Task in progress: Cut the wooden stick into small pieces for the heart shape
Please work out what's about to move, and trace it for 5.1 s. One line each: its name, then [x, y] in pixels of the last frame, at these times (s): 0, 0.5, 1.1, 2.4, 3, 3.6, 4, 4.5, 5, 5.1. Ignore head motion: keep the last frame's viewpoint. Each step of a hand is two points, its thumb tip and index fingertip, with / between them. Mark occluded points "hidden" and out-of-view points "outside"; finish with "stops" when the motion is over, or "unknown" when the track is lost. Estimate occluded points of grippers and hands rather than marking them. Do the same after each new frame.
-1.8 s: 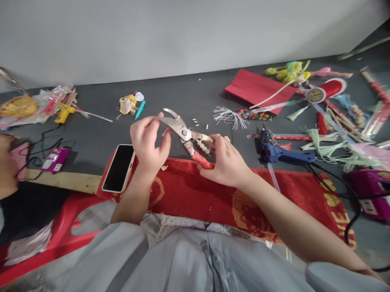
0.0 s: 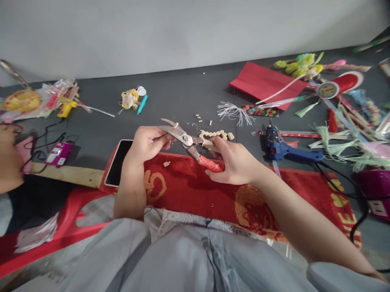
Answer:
red-handled pruning shears: [191, 145] [191, 149] [191, 151] [202, 136] [199, 135] [200, 137] [196, 133] [189, 142] stops
thin wooden stick: [165, 134] [163, 139] [164, 140] [179, 111] [176, 117] [176, 117] [175, 117] [169, 126] stops
left hand: [173, 134]/[172, 145] [171, 141]/[170, 148] [170, 145]/[169, 151] [212, 161]/[211, 137] [217, 169]/[206, 143] [215, 164]/[207, 143] [172, 130]/[172, 125] [166, 128]/[174, 132] [167, 130]/[174, 136] [167, 130]/[174, 136]
right hand: [210, 169]/[211, 154] [210, 173]/[204, 146] [211, 174]/[207, 152] [195, 165]/[197, 150] [196, 170]/[195, 153] [195, 167]/[197, 153] [196, 163]/[206, 144] [204, 160]/[201, 152] [198, 164]/[201, 153] [198, 164]/[200, 152]

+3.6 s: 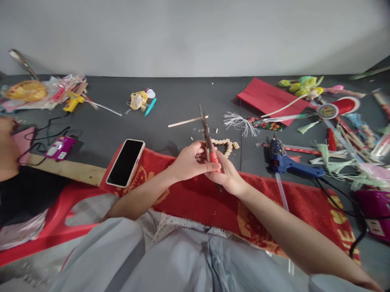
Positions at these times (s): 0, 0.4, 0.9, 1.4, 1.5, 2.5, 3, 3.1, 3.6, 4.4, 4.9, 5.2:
red-handled pruning shears: [209, 144] [205, 139] [198, 147] [198, 149] [197, 149] [199, 148] [199, 148] [199, 148] [199, 148] [206, 144] stops
thin wooden stick: [188, 122] [186, 122] [180, 130] [182, 132] [182, 132] [181, 130] [182, 129] [182, 129] [182, 130] [188, 121] [187, 123] [187, 124]
left hand: [225, 171]/[215, 149] [184, 134]/[184, 129] [177, 131]/[183, 135] [178, 134]/[184, 140] [178, 134]/[184, 140] [181, 132]/[184, 140] [180, 132]/[184, 141] [181, 132]/[183, 141] [178, 133]/[182, 141] [216, 164]/[216, 142] [217, 167]/[215, 143] [216, 167]/[214, 143]
right hand: [203, 172]/[204, 159] [204, 169]/[213, 151] [211, 166]/[208, 158] [206, 170]/[208, 159] [206, 170]/[208, 158] [204, 177]/[211, 163] [203, 177]/[210, 162] [204, 177]/[211, 163] [204, 173]/[214, 165] [206, 168]/[204, 153] [200, 176]/[203, 144] [200, 176]/[202, 146]

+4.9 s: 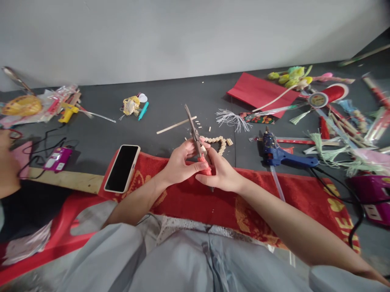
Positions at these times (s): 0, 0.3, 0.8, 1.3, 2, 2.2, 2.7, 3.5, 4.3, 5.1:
red-handled pruning shears: [198, 144] [197, 144] [197, 144] [192, 142] [188, 150] stops
thin wooden stick: [177, 125] [176, 126] [177, 127] [176, 124] [170, 133] stops
left hand: [207, 166]/[206, 142] [207, 166]/[205, 142] [207, 163]/[205, 142] [173, 138]/[177, 130] [169, 133]/[175, 139] [170, 133]/[175, 138] [169, 132]/[174, 134] stops
right hand: [194, 176]/[196, 145] [194, 176]/[195, 146] [194, 173]/[197, 155] [206, 161]/[201, 153] [196, 172]/[203, 165] [196, 173]/[203, 165] [199, 162]/[198, 162] [202, 158]/[198, 163] [196, 176]/[202, 166] [195, 178]/[201, 165]

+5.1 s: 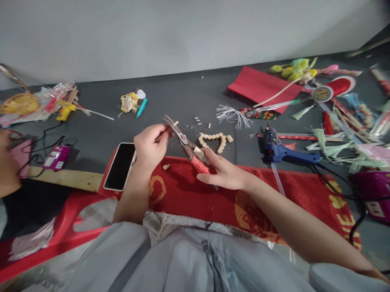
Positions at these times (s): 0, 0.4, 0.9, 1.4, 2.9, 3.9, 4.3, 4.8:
red-handled pruning shears: [188, 147] [188, 146] [188, 147] hidden [195, 139] [187, 147] stops
thin wooden stick: [167, 130] [167, 129] [167, 129] hidden [174, 118] [168, 125] stops
left hand: [166, 130]/[172, 131] [165, 131]/[170, 132] [167, 129]/[170, 131] [189, 144]/[183, 148] [210, 168]/[208, 142] [166, 129]/[170, 128] stops

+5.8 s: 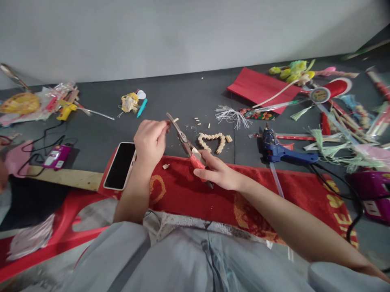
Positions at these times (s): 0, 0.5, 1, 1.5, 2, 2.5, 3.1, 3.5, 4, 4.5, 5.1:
red-handled pruning shears: [188, 146] [199, 138] [199, 139] [195, 141] [193, 141] [191, 143] [193, 141] [194, 139] [188, 145] stops
thin wooden stick: [168, 124] [177, 111] [177, 113] [173, 117] [170, 120] [166, 122] [171, 119] [174, 113] [170, 121] [168, 126] [168, 126]
left hand: [165, 126]/[172, 128] [191, 142]/[186, 146] [208, 160]/[207, 144] [212, 175]/[210, 143] [213, 170]/[209, 149] [213, 170]/[209, 150] [212, 166]/[208, 148] [199, 150]/[201, 139] [170, 130]/[171, 121] [166, 128]/[170, 131] [166, 128]/[170, 131]
right hand: [191, 171]/[200, 165] [197, 158]/[201, 158] [192, 171]/[195, 150] [194, 173]/[194, 154] [194, 173]/[195, 155] [195, 173]/[196, 157] [193, 171]/[194, 154] [201, 159]/[193, 153] [201, 164]/[194, 159] [199, 168]/[196, 163] [199, 168]/[194, 162]

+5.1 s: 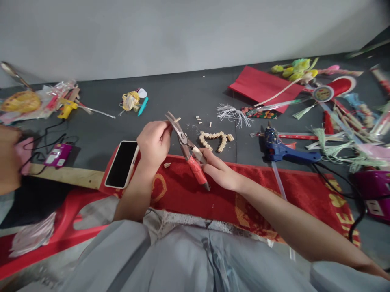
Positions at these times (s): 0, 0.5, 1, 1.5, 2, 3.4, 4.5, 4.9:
red-handled pruning shears: [187, 146] [187, 146] [188, 146] [188, 145] [188, 146] [198, 139] [195, 140] [195, 138]
thin wooden stick: [169, 124] [169, 124] [170, 123] [169, 124] [169, 124] [180, 112] [174, 116] [174, 114]
left hand: [168, 126]/[171, 129] [169, 126]/[173, 128] [169, 126]/[173, 127] [169, 126]/[173, 127] [169, 126]/[173, 127] [206, 158]/[203, 145] [211, 164]/[206, 145] [208, 167]/[207, 137]
right hand: [200, 166]/[195, 160] [200, 165]/[195, 159] [199, 164]/[195, 159] [198, 164]/[195, 160] [194, 164]/[197, 162] [193, 166]/[194, 152] [191, 171]/[193, 156] [193, 169]/[197, 149]

